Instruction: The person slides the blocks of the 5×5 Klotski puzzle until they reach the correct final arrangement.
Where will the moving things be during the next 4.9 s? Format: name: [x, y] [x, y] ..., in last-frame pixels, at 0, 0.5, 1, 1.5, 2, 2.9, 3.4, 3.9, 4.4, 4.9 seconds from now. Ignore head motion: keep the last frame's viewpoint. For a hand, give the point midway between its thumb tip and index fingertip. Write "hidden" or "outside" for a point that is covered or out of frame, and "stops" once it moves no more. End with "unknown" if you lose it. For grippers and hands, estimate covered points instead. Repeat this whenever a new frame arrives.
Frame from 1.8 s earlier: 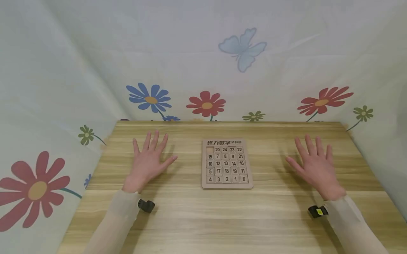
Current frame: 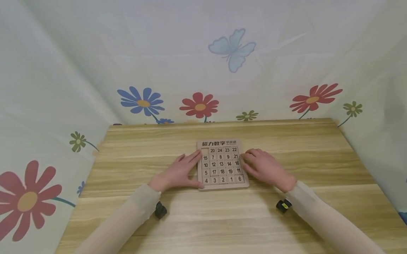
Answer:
right hand: [236, 159] [234, 157] [219, 160] [211, 157] [205, 158] [211, 157] [225, 156] [217, 158] [232, 155] [226, 156]

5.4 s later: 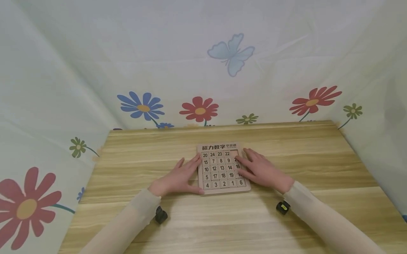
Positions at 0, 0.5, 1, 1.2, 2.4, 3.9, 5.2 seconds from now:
right hand: [233, 163] [235, 167] [232, 161] [232, 160] [235, 168] [239, 179] [241, 186]

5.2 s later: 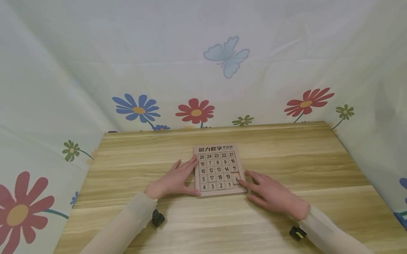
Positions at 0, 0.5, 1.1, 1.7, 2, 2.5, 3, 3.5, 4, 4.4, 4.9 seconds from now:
wooden number tile 2: [221, 186] [221, 186] [221, 186] [221, 186] [221, 186] [222, 185] [226, 185] [229, 185] [229, 186] [230, 186] hidden
right hand: [238, 187] [233, 186] [237, 191] [229, 192] [223, 192] [227, 191] [226, 192] [227, 191] [215, 194] [218, 192] [219, 191]

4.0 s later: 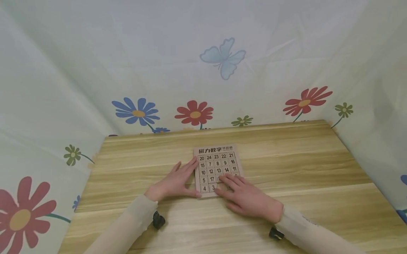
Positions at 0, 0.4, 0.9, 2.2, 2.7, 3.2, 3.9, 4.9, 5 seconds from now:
wooden number tile 4: [205, 188] [205, 188] [205, 188] [213, 188] stops
wooden number tile 5: [204, 181] [204, 181] [204, 181] [204, 181] [204, 181] [204, 189] stops
right hand: [216, 195] [218, 193] [219, 192] [213, 198] [206, 185] [207, 192] [203, 177] [201, 172] [201, 173]

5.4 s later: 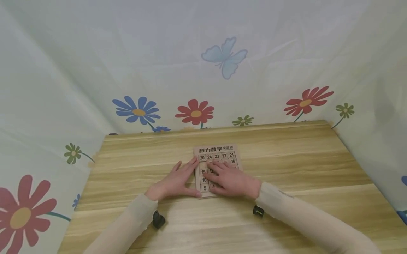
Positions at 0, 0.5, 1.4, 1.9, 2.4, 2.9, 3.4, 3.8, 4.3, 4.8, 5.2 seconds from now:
right hand: [202, 180] [202, 169] [201, 171] [204, 165] [200, 165] [210, 163] [203, 164] [215, 162] [213, 162] [214, 162] [223, 161]

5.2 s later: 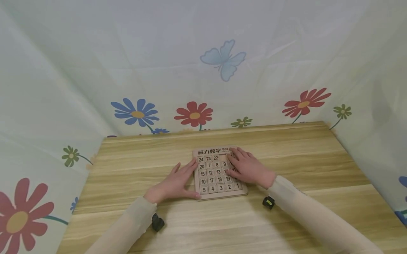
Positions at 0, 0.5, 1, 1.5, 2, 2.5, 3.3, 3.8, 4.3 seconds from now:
right hand: [222, 162] [214, 163] [227, 160] [226, 162] [226, 161] [228, 165] [232, 175] [230, 169] [234, 182]

